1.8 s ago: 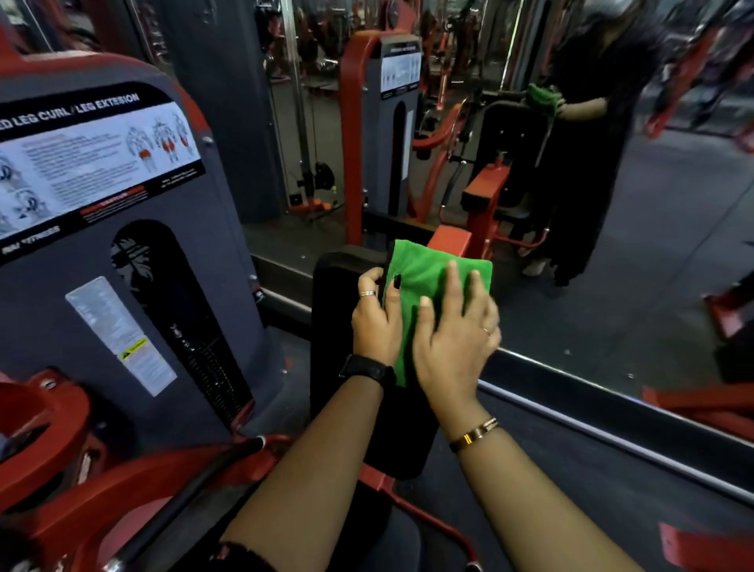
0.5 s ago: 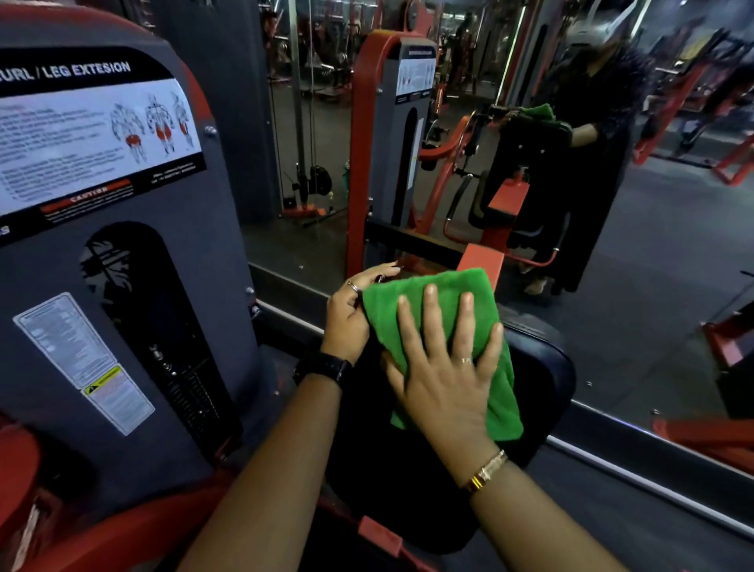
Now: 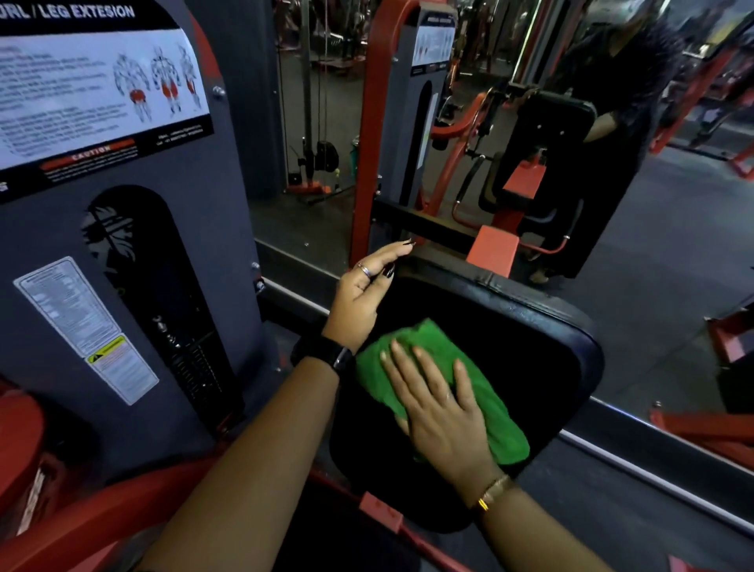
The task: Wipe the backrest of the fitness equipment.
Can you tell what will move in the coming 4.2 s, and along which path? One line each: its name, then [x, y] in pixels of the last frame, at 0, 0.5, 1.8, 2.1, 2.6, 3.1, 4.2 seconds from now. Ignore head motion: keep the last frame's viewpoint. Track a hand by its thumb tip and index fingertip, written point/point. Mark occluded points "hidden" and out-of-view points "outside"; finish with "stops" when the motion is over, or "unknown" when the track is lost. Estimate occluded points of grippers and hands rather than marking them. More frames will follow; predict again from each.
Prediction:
green microfiber cloth: [441, 387] [473, 376] [445, 378] [440, 410] [446, 396] [486, 331] [520, 421]
left hand: [393, 275]/[410, 249] [395, 276]/[412, 251] [360, 336]/[365, 322] [360, 335]/[367, 323] [408, 281]/[414, 244] [428, 277]/[441, 251] [527, 304]/[546, 287]
right hand: [407, 402]/[397, 350] [427, 371]/[440, 316] [406, 381]/[412, 331] [408, 413]/[400, 369] [412, 406]/[399, 361] [440, 338]/[469, 273] [474, 412]/[523, 370]

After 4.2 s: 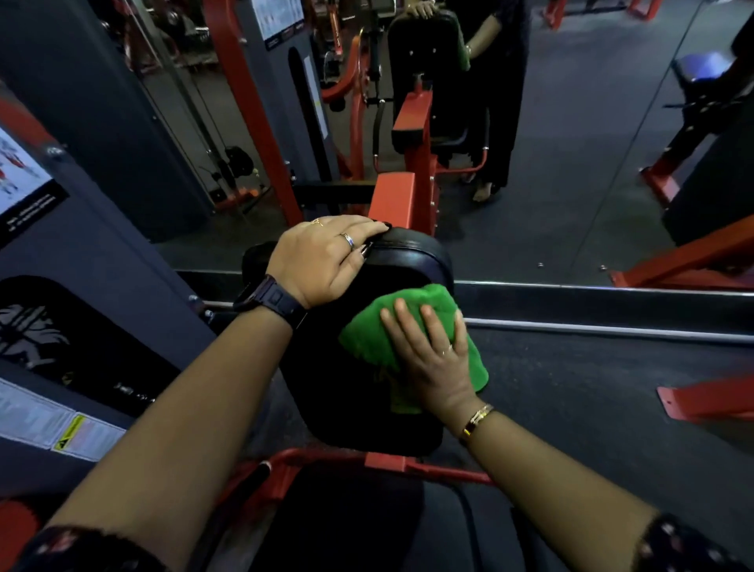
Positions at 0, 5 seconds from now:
green microfiber cloth: [412, 343] [392, 411]
left hand: [365, 246]/[384, 222] [330, 247]/[337, 226]
right hand: [382, 351]/[390, 301] [385, 423]/[348, 417]

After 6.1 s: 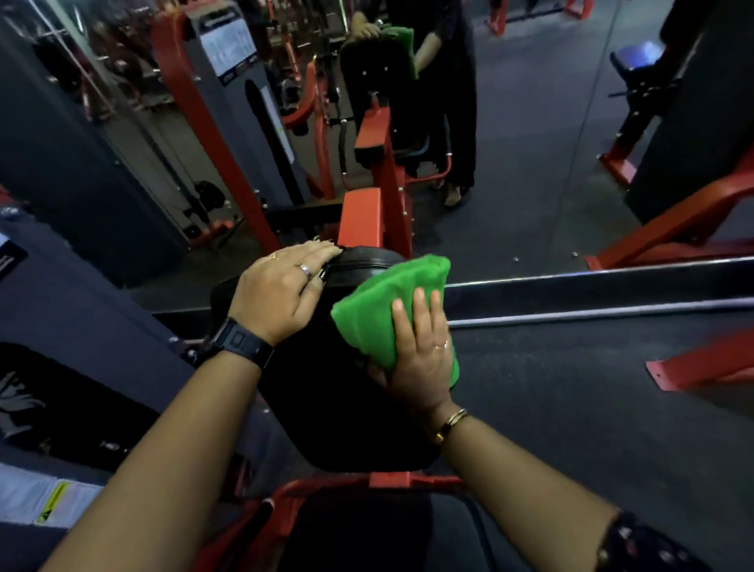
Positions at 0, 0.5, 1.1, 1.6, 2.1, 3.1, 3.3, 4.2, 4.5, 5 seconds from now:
green microfiber cloth: [398, 318] [415, 342] [418, 365] [421, 352] [423, 370] [426, 387] [429, 404] [396, 402] [364, 384] [344, 379]
left hand: [320, 269]/[335, 243] [397, 271]/[414, 261] [403, 277]/[416, 263] [427, 294]/[424, 289] [425, 296]/[425, 290] [417, 290]/[426, 270] [394, 284]/[408, 250] [371, 285]/[385, 242] [364, 275]/[384, 243] [345, 275]/[363, 244]
right hand: [364, 349]/[399, 295] [393, 365]/[441, 306] [395, 376]/[445, 327] [415, 357]/[434, 332] [436, 354]/[431, 351] [401, 390]/[446, 359] [395, 414]/[452, 391] [371, 408]/[344, 393] [345, 401]/[309, 379] [332, 395]/[315, 379]

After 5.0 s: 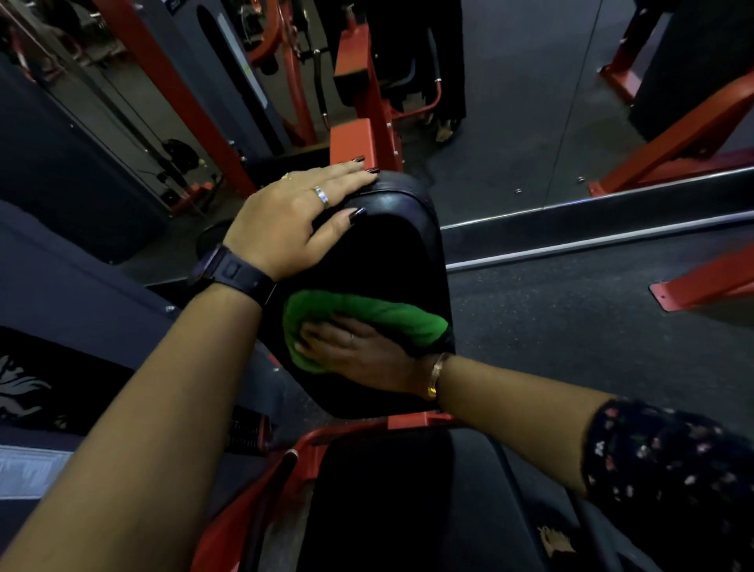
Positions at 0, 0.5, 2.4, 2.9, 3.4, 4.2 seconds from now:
green microfiber cloth: [357, 327] [338, 291] hidden hidden [416, 380] [312, 204]
left hand: [350, 205]/[367, 166] [233, 209]/[246, 192] [274, 327]/[249, 308] [276, 327]/[255, 315] [214, 260]/[208, 247] [219, 229]/[221, 203]
right hand: [347, 343]/[326, 329] [322, 327]/[285, 313] unknown

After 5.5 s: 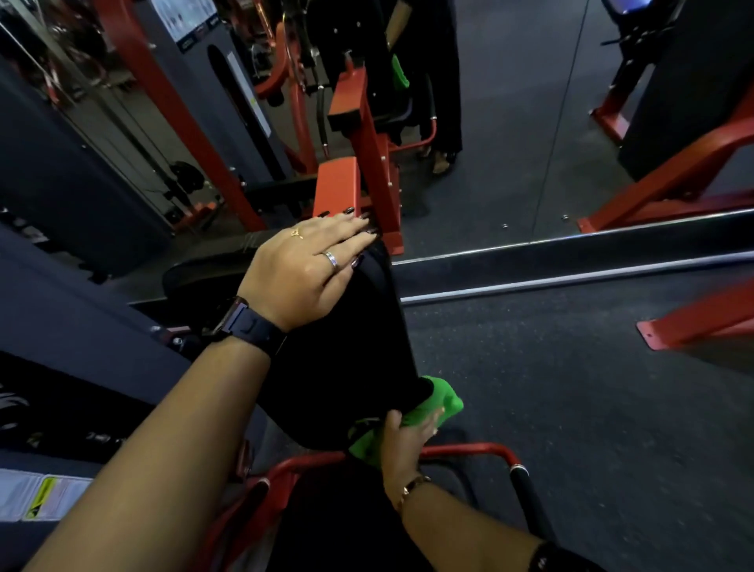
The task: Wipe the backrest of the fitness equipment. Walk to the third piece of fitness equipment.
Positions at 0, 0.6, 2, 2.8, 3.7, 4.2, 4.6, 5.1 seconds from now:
green microfiber cloth: [412, 419] [297, 305] outside outside hidden hidden hidden hidden
left hand: [348, 250]/[368, 228] [267, 274]/[269, 232] outside outside unknown
right hand: [392, 404]/[433, 406] [277, 287]/[316, 279] outside unknown

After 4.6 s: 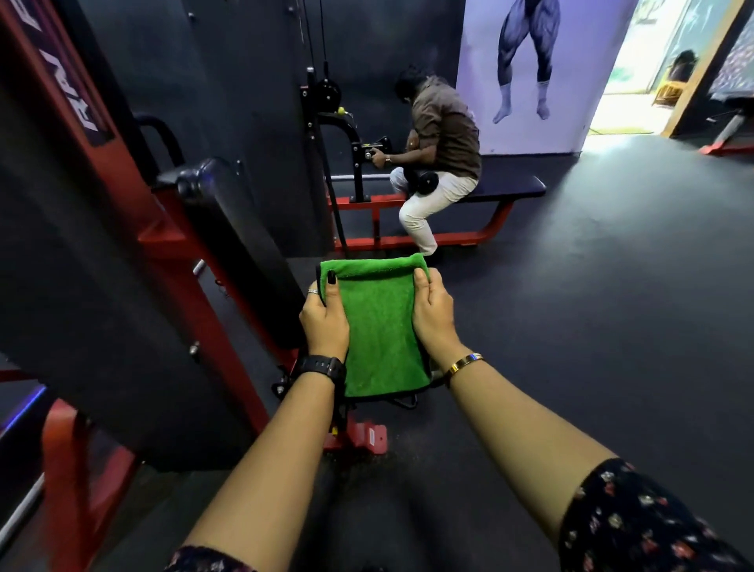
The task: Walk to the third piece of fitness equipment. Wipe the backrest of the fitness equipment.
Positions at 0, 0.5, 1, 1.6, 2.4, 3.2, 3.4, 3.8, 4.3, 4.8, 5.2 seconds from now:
green microfiber cloth: [375, 326] [371, 256] [331, 231] [310, 232] [235, 186] [222, 184] [224, 183] [255, 198] [261, 207] [260, 197] [268, 216]
left hand: [327, 279]/[337, 285] [331, 221]/[335, 229] [293, 210]/[293, 220] [273, 225]/[258, 234] [195, 173]/[180, 174] [195, 204]/[172, 206] [192, 199]/[171, 189] [194, 195]/[174, 186] [183, 187]/[175, 182] [185, 182]/[174, 180] [185, 189]/[184, 169]
right hand: [418, 272]/[412, 286] [393, 211]/[392, 223] [334, 194]/[336, 206] [295, 195]/[299, 204] [223, 142]/[225, 152] [187, 187]/[170, 162] [192, 148]/[186, 150] [230, 203]/[224, 168] [232, 213]/[230, 176] [238, 200]/[234, 163] [243, 218]/[244, 185]

